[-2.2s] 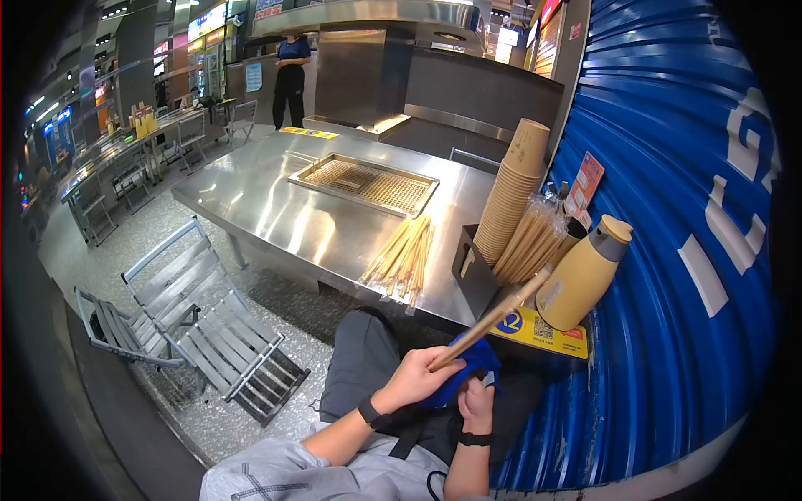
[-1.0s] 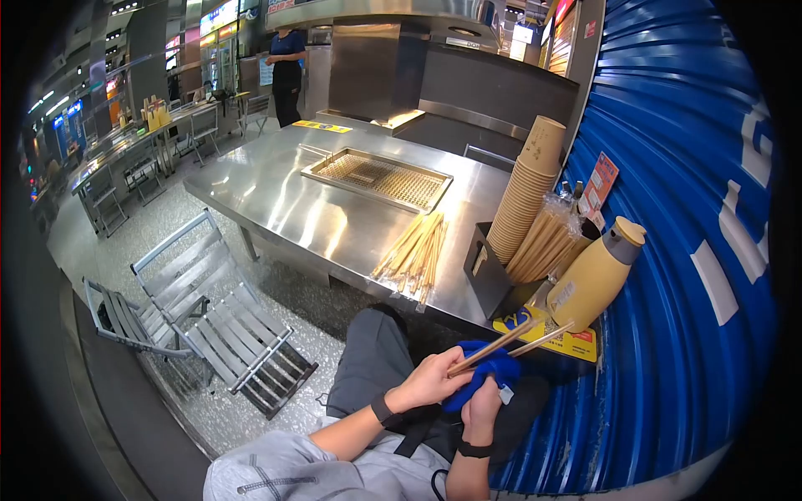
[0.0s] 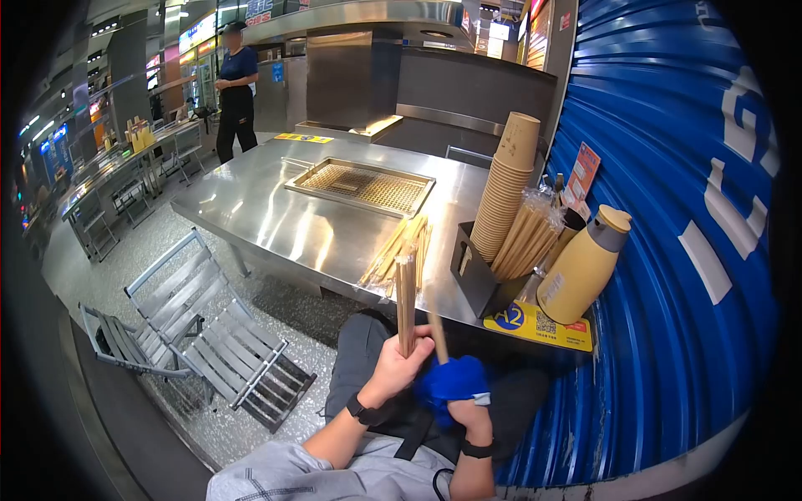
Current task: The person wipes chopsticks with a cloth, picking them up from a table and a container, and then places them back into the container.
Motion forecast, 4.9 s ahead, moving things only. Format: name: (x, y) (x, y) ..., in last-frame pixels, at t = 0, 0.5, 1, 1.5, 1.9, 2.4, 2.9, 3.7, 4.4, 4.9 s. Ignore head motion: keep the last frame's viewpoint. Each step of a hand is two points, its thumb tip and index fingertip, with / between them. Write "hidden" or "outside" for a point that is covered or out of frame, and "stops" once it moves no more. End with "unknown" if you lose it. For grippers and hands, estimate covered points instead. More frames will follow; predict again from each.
blue cloth: (451, 382) (446, 385) (447, 386) (459, 383) (481, 375) (480, 372) (475, 372) (512, 379) (501, 374) (499, 378)
wrapped pair of chopsticks: (440, 343) (402, 319) (384, 311) (389, 244) hidden hidden hidden hidden hidden hidden
wrapped pair of chopsticks: (407, 304) (372, 305) (358, 274) (386, 230) (508, 350) (499, 354) (510, 355) (485, 373) (523, 363) (522, 360)
wrapped pair of chopsticks: (405, 304) (369, 305) (356, 273) (386, 228) (501, 346) (472, 322) (477, 327) (466, 334) (482, 327) (481, 322)
left hand: (430, 336)/(438, 342) (410, 326)/(420, 328) (386, 303)/(398, 314) (391, 237)/(375, 227) (463, 372)/(467, 373) (452, 357)/(450, 361) (460, 358)/(457, 366) (444, 361)/(436, 369) (457, 360)/(451, 368) (459, 360)/(453, 368)
right hand: (441, 380)/(441, 382) (433, 380)/(434, 385) (445, 380)/(440, 380) (462, 373)/(458, 370) (468, 371)/(468, 362) (477, 361)/(477, 360) (470, 360)/(468, 357) (539, 361)/(525, 351) (503, 360)/(498, 362) (497, 363)/(494, 361)

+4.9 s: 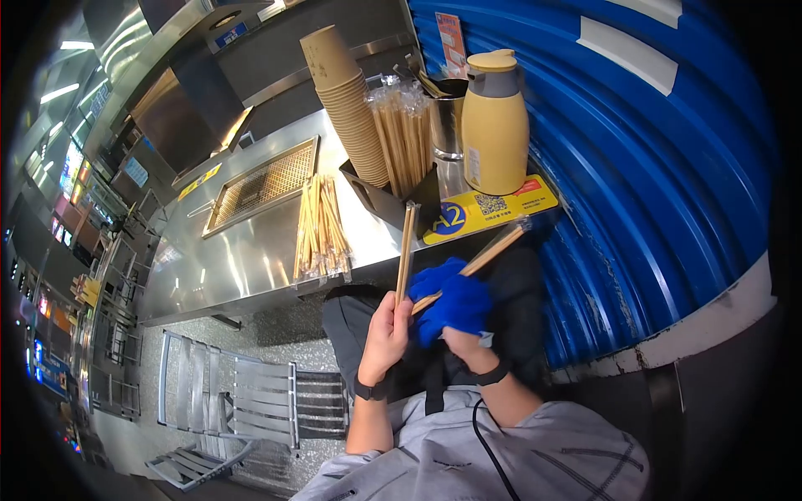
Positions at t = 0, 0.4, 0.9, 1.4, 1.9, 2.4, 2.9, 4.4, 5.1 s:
blue cloth: (451, 302) (503, 281) (492, 276) (472, 288) (449, 300) (453, 296) (429, 336) (420, 336) (430, 322)
wrapped pair of chopsticks: (471, 267) (473, 274) (469, 271) (465, 273) (471, 259) (454, 265) (336, 319) (339, 272) (302, 247)
wrapped pair of chopsticks: (406, 252) (410, 254) (406, 253) (401, 255) (405, 252) (354, 256) (258, 302) (337, 275) (297, 243)
left hand: (407, 302)/(409, 311) (410, 300)/(409, 310) (408, 301)/(409, 308) (405, 302)/(405, 310) (413, 298)/(414, 305) (370, 289)/(379, 291) (308, 300)/(324, 303) (362, 292)/(373, 288) (308, 246)/(329, 252)
right hand: (440, 287)/(434, 288) (477, 273)/(476, 262) (468, 268)/(468, 263) (473, 267)/(472, 257) (428, 299)/(432, 293) (432, 290)/(434, 287) (414, 357)/(406, 347) (402, 345)/(403, 340) (417, 332)/(418, 318)

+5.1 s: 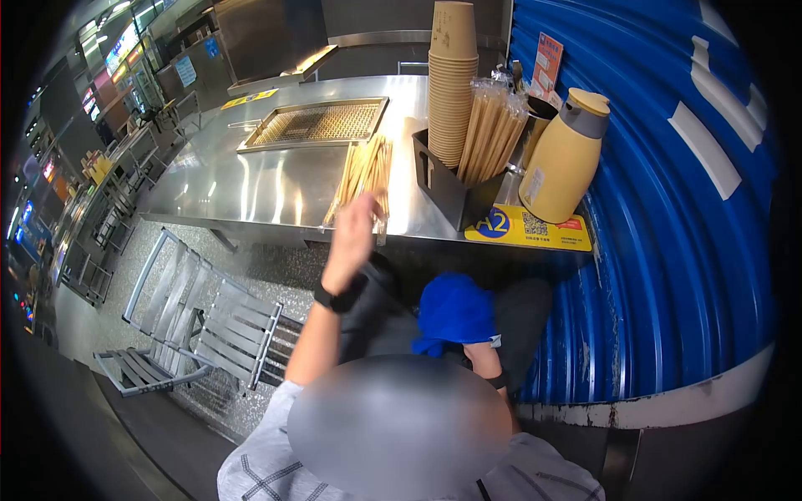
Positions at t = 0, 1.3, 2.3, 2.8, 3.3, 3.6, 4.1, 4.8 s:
blue cloth: (454, 312) (474, 304) (468, 314) (491, 295) (454, 300) (445, 326) (449, 333) (449, 332)
wrapped pair of chopsticks: (355, 188) (499, 276) (489, 279) (477, 273) (423, 264) (356, 267) (353, 275) (376, 270)
left hand: (367, 195)/(381, 209) (448, 305)/(440, 321) (450, 306)/(444, 322) (446, 296)/(452, 316) (402, 257)/(415, 251) (329, 242)/(345, 243) (312, 242)/(327, 240) (359, 251)/(365, 255)
right hand: (438, 317)/(443, 304) (455, 303)/(463, 298) (442, 304)/(450, 301) (471, 279)/(468, 276) (430, 302)/(432, 295) (422, 335)/(419, 324) (425, 346)/(422, 323) (420, 335)/(420, 314)

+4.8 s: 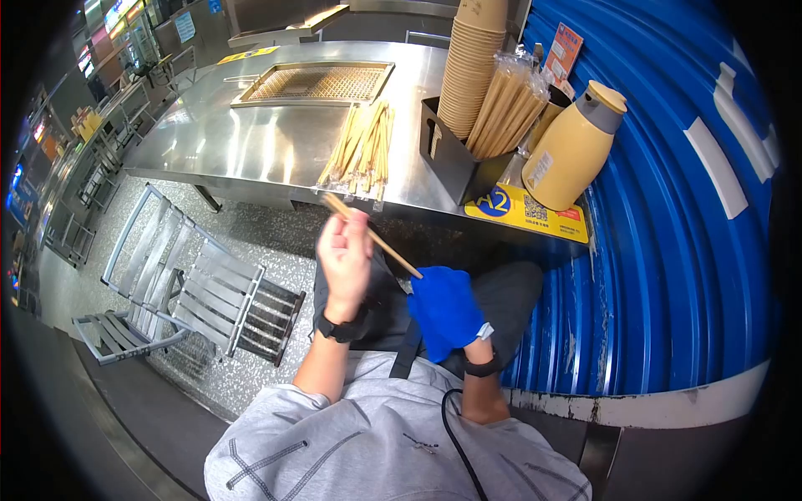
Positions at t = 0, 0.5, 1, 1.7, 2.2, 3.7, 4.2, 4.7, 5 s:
blue cloth: (445, 309) (448, 300) (452, 301) (464, 307) (464, 302) (482, 293) (457, 310) (473, 289) (480, 299)
wrapped pair of chopsticks: (375, 238) (398, 238) (402, 197) (370, 134) hidden hidden hidden hidden hidden
wrapped pair of chopsticks: hidden hidden hidden hidden hidden (426, 162) (453, 207) (468, 208) (502, 258)
wrapped pair of chopsticks: hidden hidden hidden hidden hidden (412, 142) (434, 210) (461, 205) (483, 245)
left hand: (359, 215)/(365, 220) (403, 231)/(399, 233) (430, 252)/(434, 255) (389, 114)/(373, 103) (490, 137)/(474, 122) (425, 140)/(429, 128) (443, 242)/(453, 238) (438, 258)/(442, 269) (447, 275)/(450, 284)
right hand: (414, 310)/(416, 288) (422, 299)/(423, 281) (427, 300)/(430, 288) (437, 318)/(432, 315) (438, 314)/(438, 310) (465, 285)/(467, 266) (442, 293)/(444, 283) (463, 290)/(461, 283) (484, 271)/(477, 277)

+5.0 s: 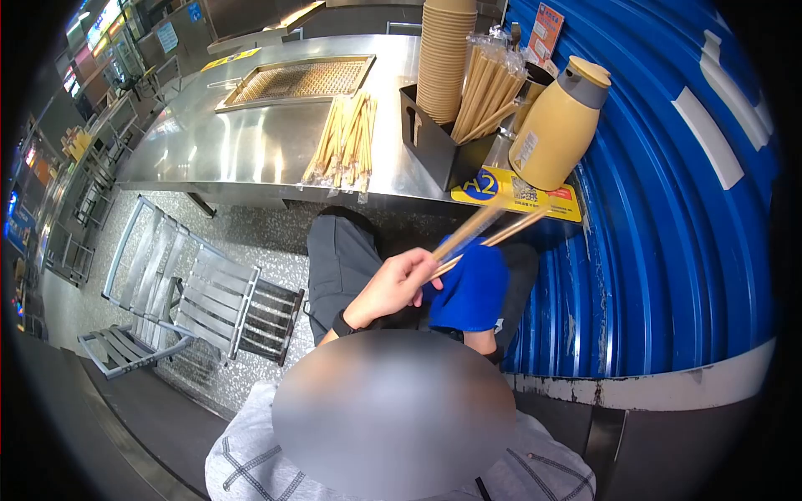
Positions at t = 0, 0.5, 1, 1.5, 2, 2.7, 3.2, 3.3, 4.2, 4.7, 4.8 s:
blue cloth: (469, 284) (457, 290) (518, 281) (482, 281) (485, 278) (469, 276) (500, 265) (464, 279) (441, 308) (444, 309) (460, 298)
wrapped pair of chopsticks: (489, 242) (498, 242) (487, 261) (496, 255) (481, 255) (478, 245) (477, 238) (491, 223) (362, 235) (360, 239) (338, 232)
wrapped pair of chopsticks: (469, 229) (452, 216) (441, 208) (451, 220) (431, 199) (430, 205) (421, 197) (453, 217) (298, 177) (298, 179) (279, 175)
left hand: (434, 262)/(438, 271) (438, 262)/(432, 272) (426, 260)/(420, 274) (425, 261)/(420, 285) (428, 268)/(424, 268) (416, 255)/(415, 264) (407, 253)/(408, 263) (425, 255)/(429, 268) (341, 217)/(345, 221) (338, 218)/(359, 230) (321, 212)/(342, 223)
right hand: (471, 256)/(465, 262) (443, 269)/(445, 271) (515, 253)/(518, 243) (471, 251)/(480, 242) (484, 252)/(488, 242) (455, 249)/(459, 232) (481, 244)/(488, 236) (447, 258)/(451, 255) (414, 326)/(416, 318) (422, 322)/(427, 313) (429, 315)/(435, 305)

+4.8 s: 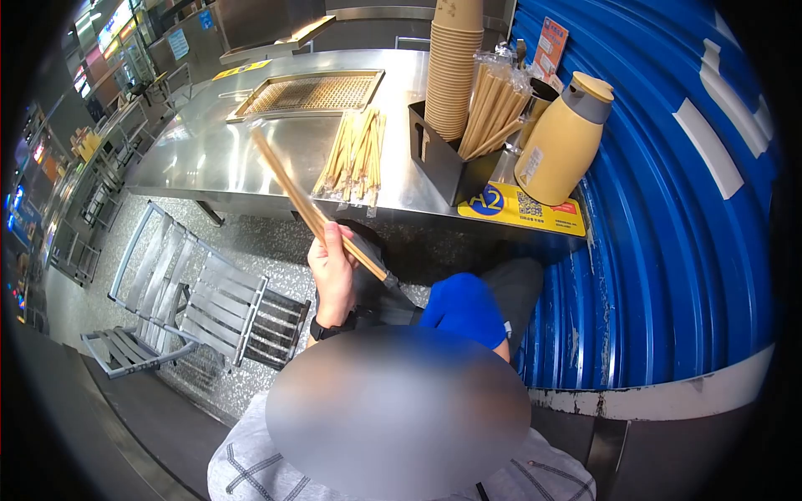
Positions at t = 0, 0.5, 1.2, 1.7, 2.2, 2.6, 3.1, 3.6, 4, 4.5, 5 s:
blue cloth: (465, 311) (471, 296) (516, 276) (456, 304) (435, 320) (447, 314) (429, 315) (448, 302) (474, 313) (492, 310) (523, 297)
wrapped pair of chopsticks: (347, 244) (490, 255) (480, 264) (437, 228) (358, 253) (377, 245) (392, 171) hidden hidden hidden hidden
wrapped pair of chopsticks: (291, 188) (465, 236) (434, 219) (387, 194) (290, 187) (305, 185) (375, 123) (421, 163) (494, 264) (507, 265) (498, 284)
left hand: (331, 225)/(352, 236) (444, 277)/(451, 291) (423, 275)/(418, 286) (396, 243)/(407, 245) (336, 223)/(349, 226) (351, 225)/(361, 223) (374, 181)/(371, 201) (391, 215)/(391, 214) (432, 290)/(431, 301) (446, 292)/(442, 309) (440, 295)/(436, 313)
right hand: (434, 327)/(441, 317) (465, 272)/(469, 271) (531, 250)/(520, 239) (433, 291)/(431, 290) (411, 320)/(406, 314) (422, 311)/(419, 297) (403, 307)/(404, 301) (449, 284)/(455, 287) (468, 281)/(459, 290) (482, 280)/(476, 281) (516, 264)/(508, 267)

